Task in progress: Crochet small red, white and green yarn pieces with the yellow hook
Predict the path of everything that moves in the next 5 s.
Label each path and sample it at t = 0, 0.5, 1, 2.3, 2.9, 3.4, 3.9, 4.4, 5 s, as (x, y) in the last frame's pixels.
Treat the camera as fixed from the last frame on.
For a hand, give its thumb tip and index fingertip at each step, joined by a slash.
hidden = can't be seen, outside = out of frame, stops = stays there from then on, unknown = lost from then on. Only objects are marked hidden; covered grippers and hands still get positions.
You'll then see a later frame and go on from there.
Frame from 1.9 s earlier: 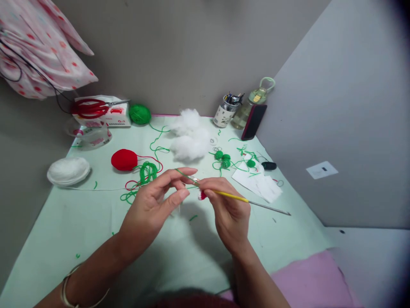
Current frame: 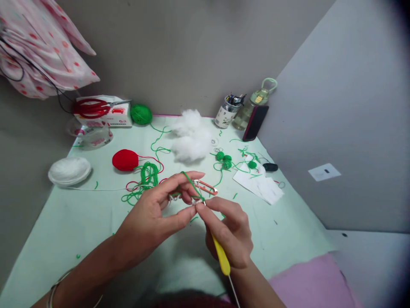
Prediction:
yellow crochet hook: (222, 255) (242, 250) (250, 218) (246, 200) (249, 208) (243, 195) (242, 190) (243, 188) (255, 227)
small red, white and green crochet piece: (199, 204) (197, 199) (192, 194) (197, 201) (192, 201) (195, 206) (197, 207) (200, 200) (197, 198)
left hand: (196, 205)/(203, 177) (195, 198)/(198, 173) (191, 194)/(195, 168) (197, 200)/(202, 180) (197, 194)/(204, 179) (198, 201)/(207, 178) (200, 201)/(208, 183) (203, 197)/(205, 180) (199, 195)/(200, 175)
right hand: (206, 216)/(201, 207) (213, 216)/(205, 208) (218, 204)/(209, 201) (219, 196)/(210, 199) (215, 198)/(209, 195) (220, 193)/(213, 194) (223, 192)/(216, 195) (226, 187)/(218, 190) (216, 210)/(204, 206)

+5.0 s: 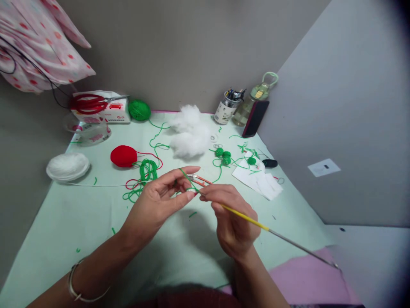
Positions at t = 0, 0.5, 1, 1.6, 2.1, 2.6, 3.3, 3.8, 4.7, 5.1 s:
yellow crochet hook: (251, 220) (245, 191) (253, 185) (245, 181) (213, 243) (241, 194) (237, 184) (251, 196) (249, 207) (241, 184)
right hand: (213, 203)/(201, 199) (222, 187)/(211, 189) (225, 182)/(216, 183) (228, 183)/(218, 186) (201, 204)/(187, 201) (209, 190)/(202, 188) (216, 183)/(207, 183) (224, 192)/(211, 193) (216, 196)/(206, 193) (219, 185)/(209, 187)

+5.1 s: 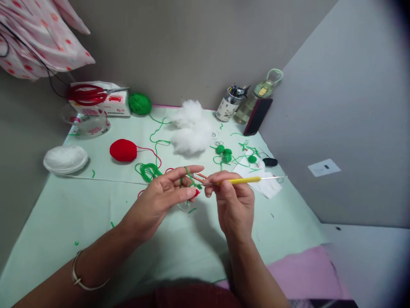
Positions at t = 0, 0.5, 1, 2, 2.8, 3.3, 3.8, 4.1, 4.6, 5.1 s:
yellow crochet hook: (243, 181) (223, 223) (240, 179) (246, 186) (237, 186) (249, 190) (252, 197) (246, 191) (231, 231) (228, 227)
left hand: (200, 189)/(203, 170) (200, 185)/(205, 171) (199, 188)/(203, 171) (197, 185)/(200, 166) (200, 189)/(202, 171) (199, 187)/(201, 171) (195, 181)/(198, 166) (195, 182)/(195, 163) (197, 186)/(196, 166) (196, 184)/(196, 169)
right hand: (221, 182)/(211, 183) (204, 192)/(198, 185) (220, 179)/(212, 180) (224, 183)/(212, 185) (214, 182)/(206, 181) (223, 186)/(211, 186) (223, 188)/(213, 186) (220, 184)/(211, 183) (203, 198)/(196, 193) (203, 197)/(195, 191)

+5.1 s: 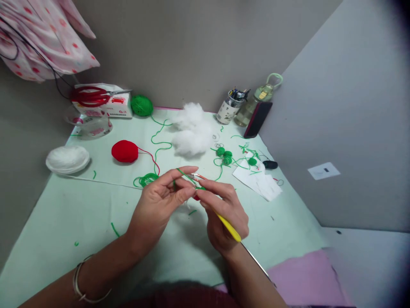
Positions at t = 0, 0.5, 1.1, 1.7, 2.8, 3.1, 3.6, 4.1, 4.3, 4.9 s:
yellow crochet hook: (230, 228) (235, 225) (248, 200) (217, 226) (247, 206) (221, 239) (258, 191) (244, 187) (251, 188) (251, 190)
left hand: (197, 185)/(198, 171) (199, 187)/(200, 170) (198, 185)/(198, 165) (199, 185)/(202, 169) (196, 187)/(199, 172) (199, 190)/(198, 168) (194, 182)/(196, 166) (201, 188)/(205, 180) (198, 185)/(201, 182) (195, 184)/(198, 182)
right hand: (204, 199)/(197, 192) (209, 197)/(202, 190) (223, 191)/(214, 189) (203, 195)/(195, 187) (217, 196)/(206, 193) (205, 203)/(193, 196) (233, 186)/(223, 185) (222, 182)/(214, 180) (230, 181)/(219, 179) (229, 184)/(219, 184)

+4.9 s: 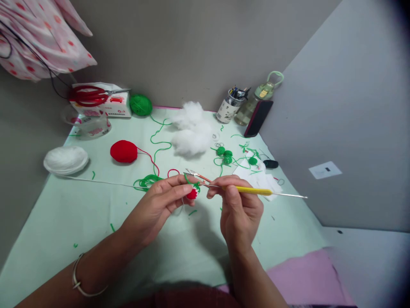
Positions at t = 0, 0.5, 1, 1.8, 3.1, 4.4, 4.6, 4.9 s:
yellow crochet hook: (253, 191) (252, 192) (241, 188) (254, 196) (251, 219) (238, 184) (230, 191) (224, 189)
small red, white and green crochet piece: (192, 192) (194, 194) (201, 194) (197, 194) (197, 196) (194, 197) (199, 194) (200, 194)
loose green yarn: (148, 182) (149, 182) (148, 182) (147, 183) (145, 191) stops
left hand: (195, 185)/(199, 182) (196, 184)/(201, 185) (203, 191)/(200, 170) (199, 189)/(199, 172) (197, 190)/(203, 174) (197, 193)/(205, 181) (203, 194)/(205, 179) (200, 191)/(203, 175)
right hand: (230, 185)/(219, 185) (226, 186)/(215, 186) (220, 185)/(211, 184) (226, 192)/(213, 193) (221, 201)/(210, 196) (221, 184)/(211, 187) (209, 187)/(202, 185) (201, 187)/(199, 185)

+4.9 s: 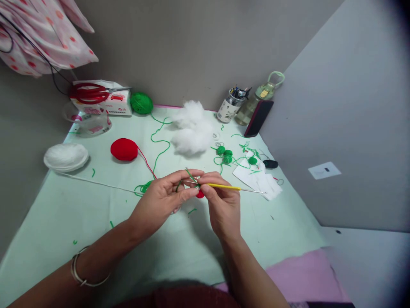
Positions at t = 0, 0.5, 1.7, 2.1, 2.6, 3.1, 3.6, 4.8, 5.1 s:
yellow crochet hook: (224, 187) (225, 183) (181, 214) (117, 216) (143, 210) (177, 212) (180, 212) (188, 229) (185, 219)
small red, white and green crochet piece: (200, 192) (202, 195) (175, 181) (141, 177) (159, 178) (176, 182) (164, 179) (175, 193) (170, 183)
small red thread snips: (202, 177) (202, 177) (202, 177) (195, 172) (207, 172) (214, 176) (200, 185) (188, 192) (205, 168)
loose green yarn: (144, 188) (166, 185) (175, 174) (154, 170) (168, 183) (178, 185) (174, 180) (180, 189) (177, 182)
left hand: (200, 189)/(204, 173) (195, 187)/(195, 167) (180, 168)/(182, 156) (143, 157)/(159, 146) (165, 164)/(175, 153) (179, 174)/(177, 174) (166, 172)/(157, 178) (177, 187)/(169, 186) (173, 176)/(166, 177)
right hand: (202, 185)/(199, 183) (205, 185)/(201, 183) (205, 193)/(194, 181) (203, 177)/(199, 181) (198, 186)/(184, 178) (192, 182)/(195, 191) (206, 177)/(187, 203) (189, 193)/(184, 210) (202, 170)/(197, 175)

